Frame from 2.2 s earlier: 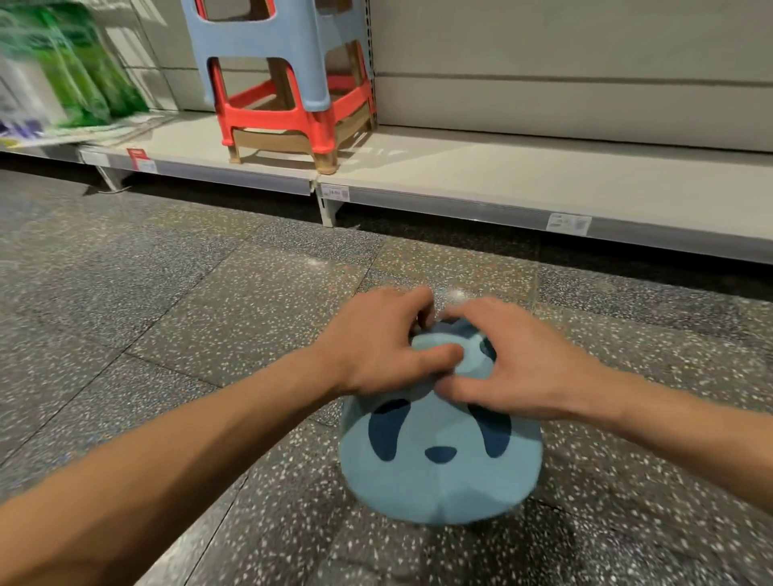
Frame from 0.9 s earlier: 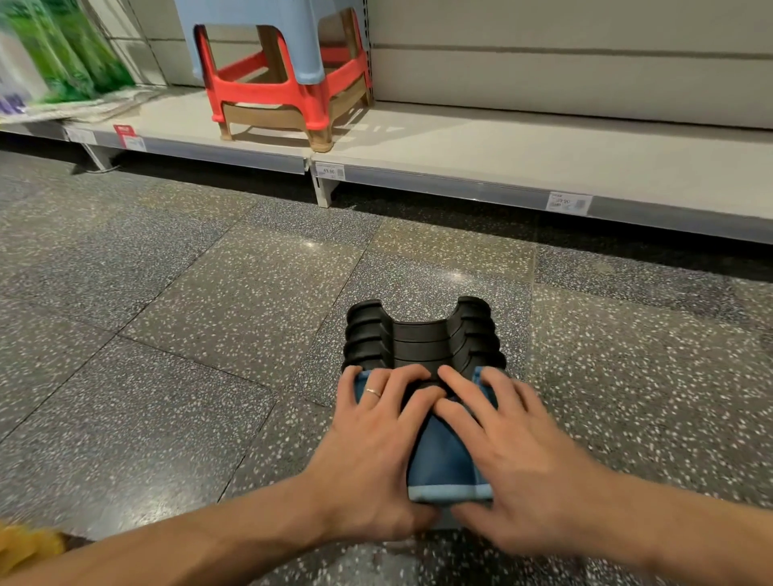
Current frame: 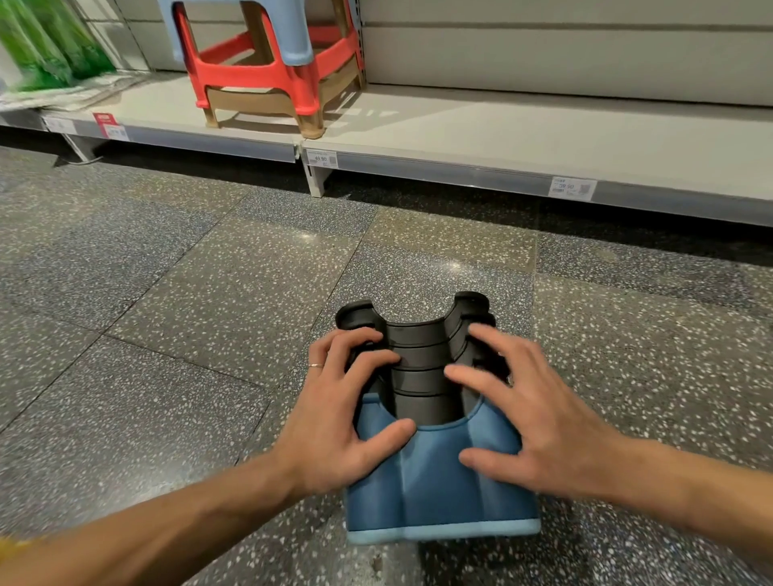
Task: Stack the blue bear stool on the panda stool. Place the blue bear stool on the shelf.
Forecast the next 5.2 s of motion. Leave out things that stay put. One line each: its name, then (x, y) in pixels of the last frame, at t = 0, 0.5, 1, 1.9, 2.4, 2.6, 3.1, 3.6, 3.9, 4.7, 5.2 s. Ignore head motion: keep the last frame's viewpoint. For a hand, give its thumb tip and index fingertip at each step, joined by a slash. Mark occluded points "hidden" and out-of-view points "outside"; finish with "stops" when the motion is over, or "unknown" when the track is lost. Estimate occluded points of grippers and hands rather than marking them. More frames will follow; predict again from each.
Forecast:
stack of blue and black bear stools: (432, 420) (429, 420) (428, 408) (467, 418) (521, 299) (531, 163) outside outside (416, 10) (421, 21) (415, 33)
left hand: (411, 419)/(395, 359) (404, 405)/(383, 343) (397, 397)/(375, 329) (437, 371)/(434, 338) (471, 265)/(473, 224) (480, 149)/(478, 93) outside outside outside (424, 50)/(410, 34) (409, 44)/(401, 30)
right hand: (460, 452)/(448, 365) (465, 402)/(453, 341) (458, 389)/(459, 324) (484, 354)/(487, 335) (532, 249)/(541, 223) (548, 139)/(567, 98) outside outside outside (427, 42)/(454, 13) (418, 39)/(444, 14)

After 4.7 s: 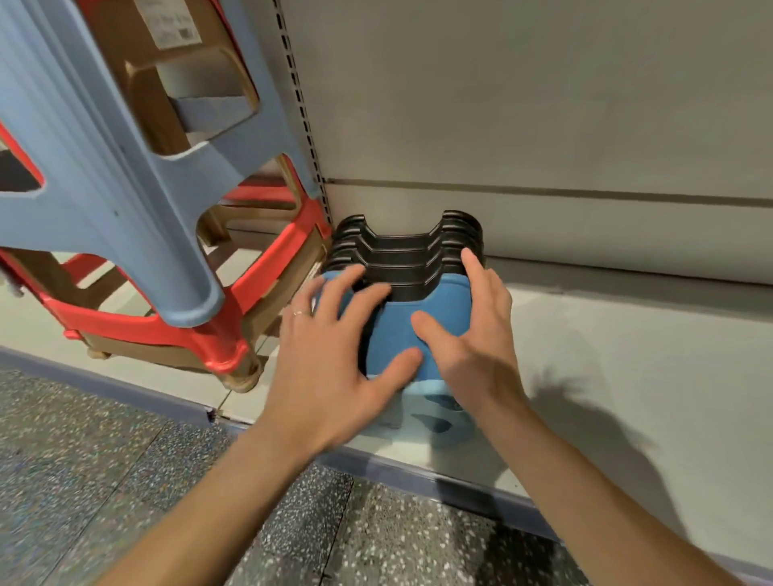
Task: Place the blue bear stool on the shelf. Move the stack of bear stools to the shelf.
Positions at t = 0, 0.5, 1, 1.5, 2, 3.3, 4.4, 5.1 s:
stack of blue and black bear stools: (402, 326) (393, 289) (387, 281) (367, 311) stops
left hand: (411, 349)/(385, 288) (384, 297)/(371, 251) (377, 328)/(362, 273) outside unknown
right hand: (418, 312)/(464, 247) (400, 274)/(443, 226) (396, 302)/(413, 255) outside unknown

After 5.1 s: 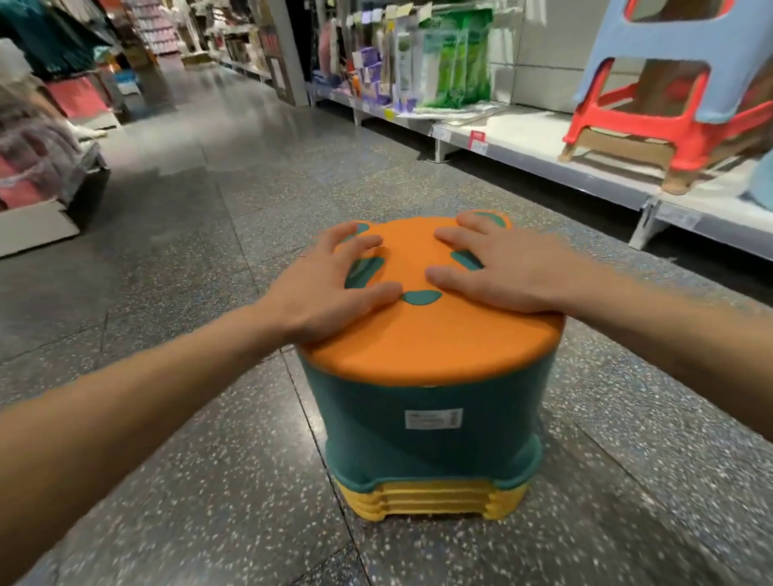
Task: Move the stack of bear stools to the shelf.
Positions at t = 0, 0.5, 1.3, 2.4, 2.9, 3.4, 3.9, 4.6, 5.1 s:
stack of orange, green and yellow bear stools: (429, 362) (435, 393) (430, 466) outside outside outside outside outside outside
left hand: (407, 285)/(385, 241) (415, 262)/(392, 215) (358, 370)/(345, 357) (431, 547)/(340, 431) (431, 556)/(348, 435) (457, 510)/(397, 396) outside outside outside
right hand: (424, 269)/(435, 229) (453, 342)/(451, 242) (474, 425)/(534, 381) (512, 554)/(535, 430) (520, 534)/(558, 420) (575, 509)/(637, 415) outside outside outside

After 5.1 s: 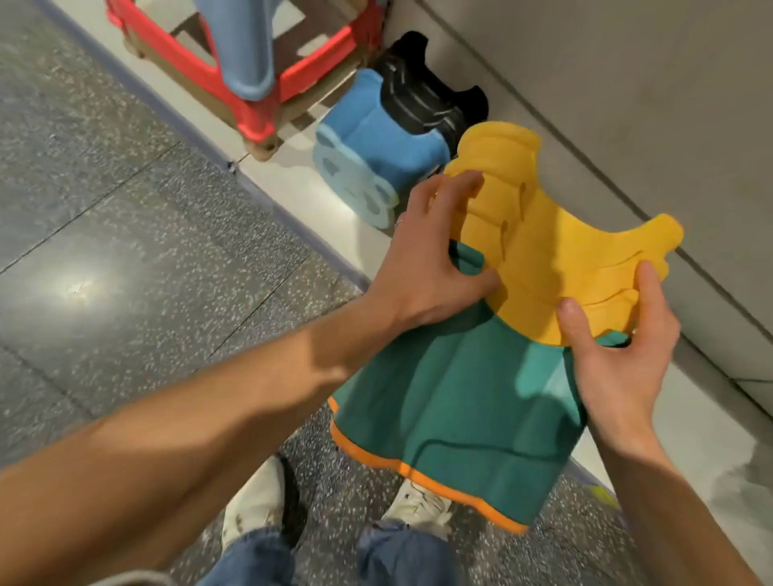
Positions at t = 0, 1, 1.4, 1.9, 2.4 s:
stack of orange, green and yellow bear stools: (501, 336) (543, 259) (560, 261) (546, 259) (546, 259)
left hand: (492, 277)/(477, 185) (579, 187)/(581, 125) (573, 233)/(574, 167) (588, 473)/(641, 332) unknown
right hand: (571, 304)/(650, 267) (624, 209)/(670, 198) (609, 257)/(644, 239) (735, 433)/outside unknown

